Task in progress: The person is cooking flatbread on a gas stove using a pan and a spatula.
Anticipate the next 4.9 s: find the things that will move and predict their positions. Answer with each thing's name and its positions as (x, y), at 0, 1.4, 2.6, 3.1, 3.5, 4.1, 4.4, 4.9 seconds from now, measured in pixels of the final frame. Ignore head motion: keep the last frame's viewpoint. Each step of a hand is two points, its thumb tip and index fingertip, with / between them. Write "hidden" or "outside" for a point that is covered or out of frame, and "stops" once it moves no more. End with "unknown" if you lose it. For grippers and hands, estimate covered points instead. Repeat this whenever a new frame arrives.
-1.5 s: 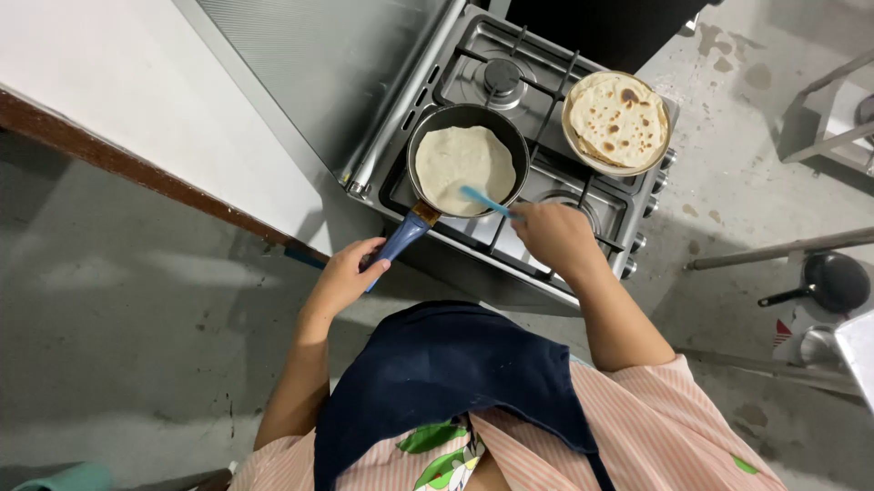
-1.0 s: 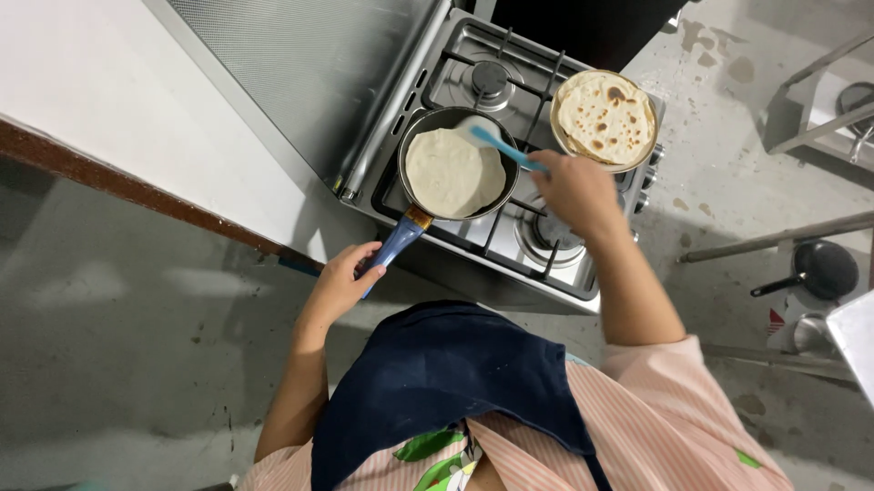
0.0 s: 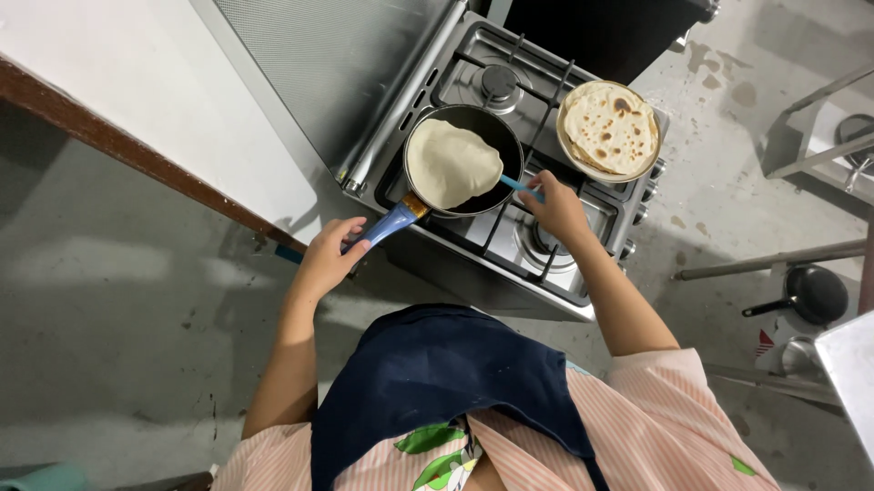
blue-handled silicone spatula: (513, 184) (468, 184) (478, 163) (489, 163) (486, 161) (501, 173) (480, 175) (488, 182)
pale flatbread: (453, 164) (459, 168) (465, 171) (466, 171) (465, 170) (474, 175) stops
left hand: (367, 242)/(363, 219) (367, 251)/(364, 230) (369, 255)/(364, 234) (368, 255)/(361, 228) (366, 253)/(357, 225) (362, 256)/(354, 228) (362, 259)/(354, 230) (347, 269)/(341, 238)
right hand: (521, 195)/(534, 186) (503, 207)/(495, 196) (507, 187)/(501, 178) (519, 192)/(511, 179) (518, 185)/(506, 172) (526, 204)/(513, 187) (516, 206)/(499, 189) (514, 212)/(502, 197)

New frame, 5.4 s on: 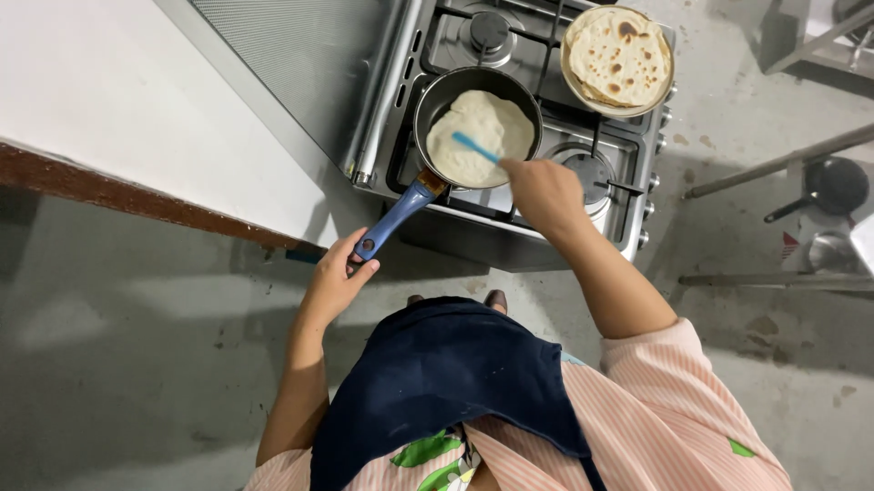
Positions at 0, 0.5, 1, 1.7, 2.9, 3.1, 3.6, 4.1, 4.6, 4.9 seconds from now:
blue-handled silicone spatula: (479, 150) (484, 155) (507, 143) (495, 85) (499, 73) (486, 67) (500, 81) (531, 64) (539, 100) (558, 104)
pale flatbread: (481, 139) (475, 133) (482, 127) (478, 91) (463, 94) (465, 92) (462, 96) (461, 102) (477, 108) (494, 85)
black frying pan with blue handle: (478, 128) (472, 130) (497, 94) stops
left hand: (376, 263)/(365, 228) (379, 261)/(362, 221) (373, 243)/(359, 217) (404, 251)/(387, 232) (417, 249)/(401, 231) (420, 244)/(403, 225) (431, 236)/(417, 215) (431, 239)/(418, 219) (423, 242)/(410, 222) (409, 237)/(398, 217)
right hand: (520, 177)/(506, 165) (514, 183)/(504, 176) (546, 160)/(539, 160) (528, 94)/(513, 91) (528, 77)/(524, 79) (519, 72)/(511, 73) (525, 82)/(522, 85) (561, 49)/(562, 52) (555, 106)/(570, 102) (576, 113)/(582, 125)

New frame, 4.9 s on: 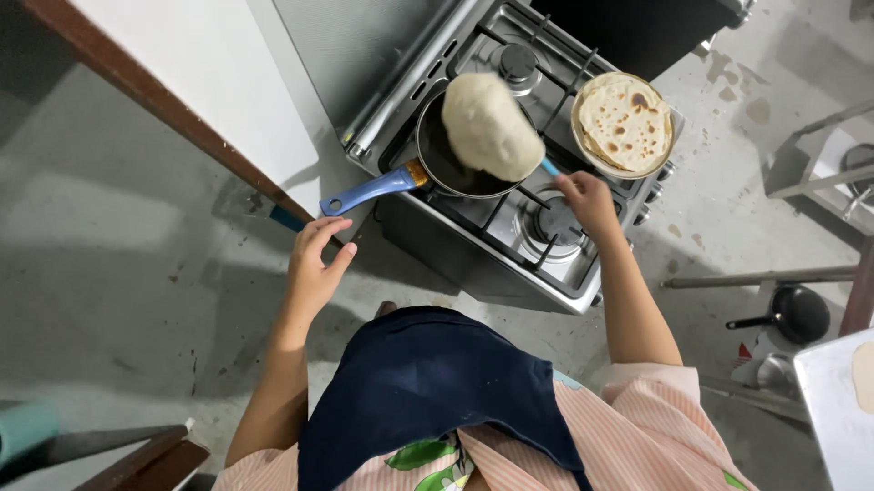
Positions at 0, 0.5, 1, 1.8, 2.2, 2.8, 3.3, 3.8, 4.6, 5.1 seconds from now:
blue-handled silicone spatula: (545, 164) (519, 145) (483, 150) (509, 149) (486, 151) (505, 151) (484, 168) (476, 150) stops
pale flatbread: (490, 127) (457, 148) (462, 157) (465, 162) (473, 154) (467, 161) (464, 162) (460, 156) stops
black frying pan with blue handle: (475, 140) (475, 140) (454, 143) (459, 144) stops
left hand: (353, 246)/(348, 223) (336, 232)/(333, 208) (326, 214)/(324, 194) (324, 212)/(320, 192) (325, 214)/(323, 194) (325, 217)/(324, 198) (330, 224)/(328, 204) stops
right hand: (558, 178)/(563, 191) (545, 181)/(561, 185) (507, 180)/(503, 170) (533, 159)/(527, 157) (514, 173)/(503, 167) (531, 163)/(525, 162) (507, 186)/(509, 190) (501, 176)/(499, 168) (506, 176)/(499, 161) (501, 174)/(492, 162)

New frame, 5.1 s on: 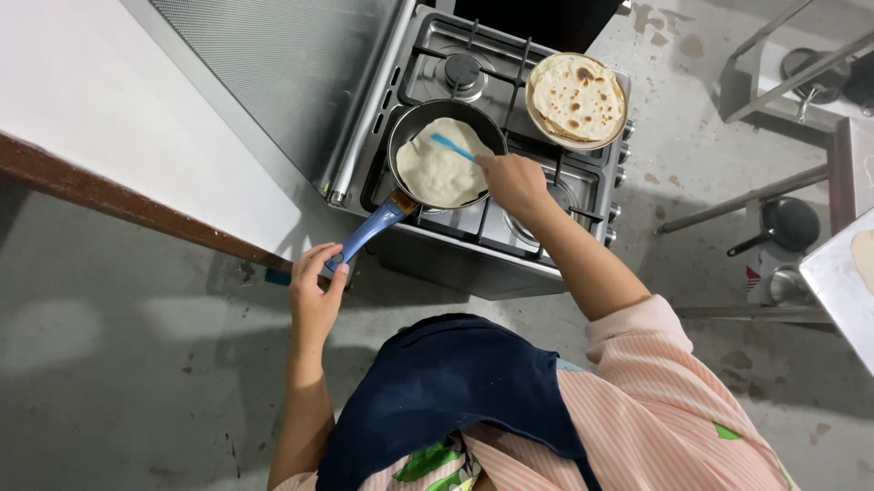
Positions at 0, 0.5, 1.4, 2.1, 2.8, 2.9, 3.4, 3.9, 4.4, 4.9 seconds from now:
blue-handled silicone spatula: (457, 149) (474, 158) (478, 153) (487, 146) (504, 163) (499, 151) (493, 150) (486, 149) (467, 145) (467, 148)
pale flatbread: (444, 162) (448, 168) (448, 163) (448, 159) (453, 166) (454, 164) (456, 162) (445, 162) (422, 156) (415, 158)
black frying pan with blue handle: (448, 154) (449, 156) (456, 153) (456, 153) (456, 153) (456, 153) (456, 153) (450, 156) (419, 154) (411, 150)
left hand: (344, 264)/(338, 248) (343, 265)/(338, 248) (338, 271)/(332, 254) (339, 271)/(333, 253) (333, 268)/(328, 250) (334, 267)/(329, 249) (337, 262)/(334, 243) (338, 260)/(331, 242) (330, 248)/(322, 236) (335, 241)/(312, 224)
right hand: (488, 169)/(477, 159) (502, 184)/(493, 178) (504, 169)/(499, 172) (510, 160)/(501, 159) (531, 172)/(522, 171) (524, 162)/(516, 159) (522, 175)/(517, 170) (516, 164)/(513, 162) (501, 162)/(493, 153) (506, 160)/(497, 158)

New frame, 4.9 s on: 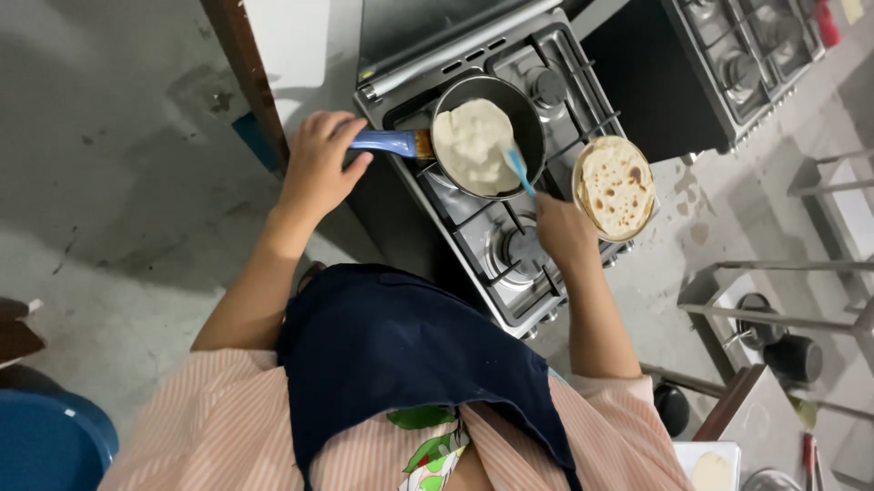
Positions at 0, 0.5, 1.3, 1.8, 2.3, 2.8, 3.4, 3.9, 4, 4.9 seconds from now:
blue-handled silicone spatula: (522, 172) (513, 190) (523, 181) (517, 190) (516, 192) (522, 170) (515, 171) (517, 184) (523, 180) (556, 191)
pale flatbread: (475, 146) (475, 149) (491, 160) (488, 168) (482, 168) (484, 160) (484, 161) (486, 166) (484, 166) (489, 159)
black frying pan with blue handle: (486, 136) (490, 138) (503, 156) (501, 160) (497, 158) stops
left hand: (369, 155)/(363, 125) (376, 152)/(372, 133) (388, 167)/(378, 148) (386, 166)/(378, 148) (383, 162)/(374, 147) (379, 159)/(371, 143) stops
right hand: (544, 205)/(537, 198) (537, 222)/(532, 213) (535, 222)/(531, 210) (536, 226)/(528, 211) (541, 228)/(528, 211) (537, 208)/(533, 192) (530, 204)/(524, 203) (530, 212)/(525, 212) (541, 206)/(533, 199) (584, 213)/(579, 206)

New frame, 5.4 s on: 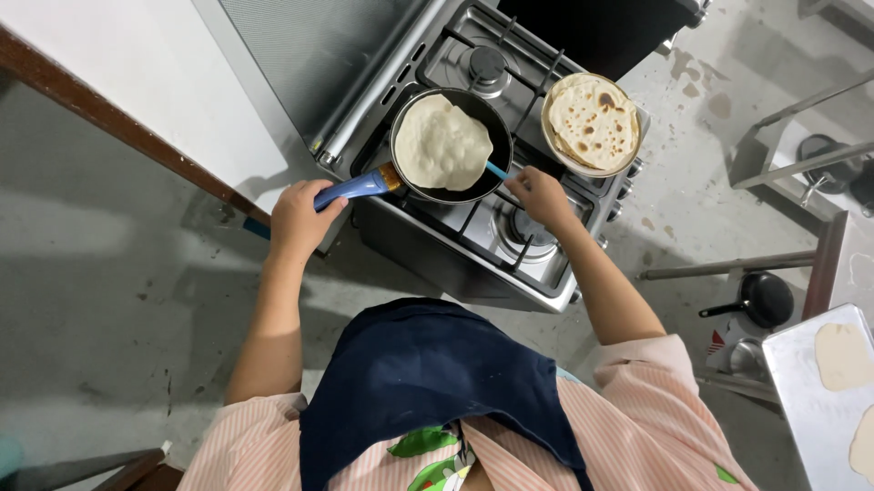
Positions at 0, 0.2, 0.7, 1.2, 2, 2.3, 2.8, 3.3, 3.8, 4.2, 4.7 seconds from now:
blue-handled silicone spatula: (494, 169) (509, 166) (515, 143) (480, 172) (496, 150) (494, 161) (483, 166) (485, 178) (489, 175) (475, 175) (473, 155)
pale flatbread: (442, 142) (454, 133) (440, 152) (443, 154) (446, 161) (448, 161) (449, 157) (446, 164) (441, 162) (434, 159) (440, 152)
left hand: (345, 199)/(331, 189) (344, 200)/(331, 190) (344, 199)/(331, 189) (346, 199)/(333, 190) (347, 200)/(335, 190) (347, 202)/(333, 190) (348, 202)/(336, 191) (340, 208)/(327, 188) (321, 212)/(312, 193) stops
right hand: (506, 185)/(518, 183) (521, 185)/(527, 191) (542, 188)/(557, 182) (514, 203)/(507, 186) (524, 175)/(518, 165) (523, 183)/(515, 174) (516, 198)/(509, 189) (513, 210)/(508, 197) (510, 203)/(508, 198) (492, 207)/(494, 195) (489, 186)/(488, 185)

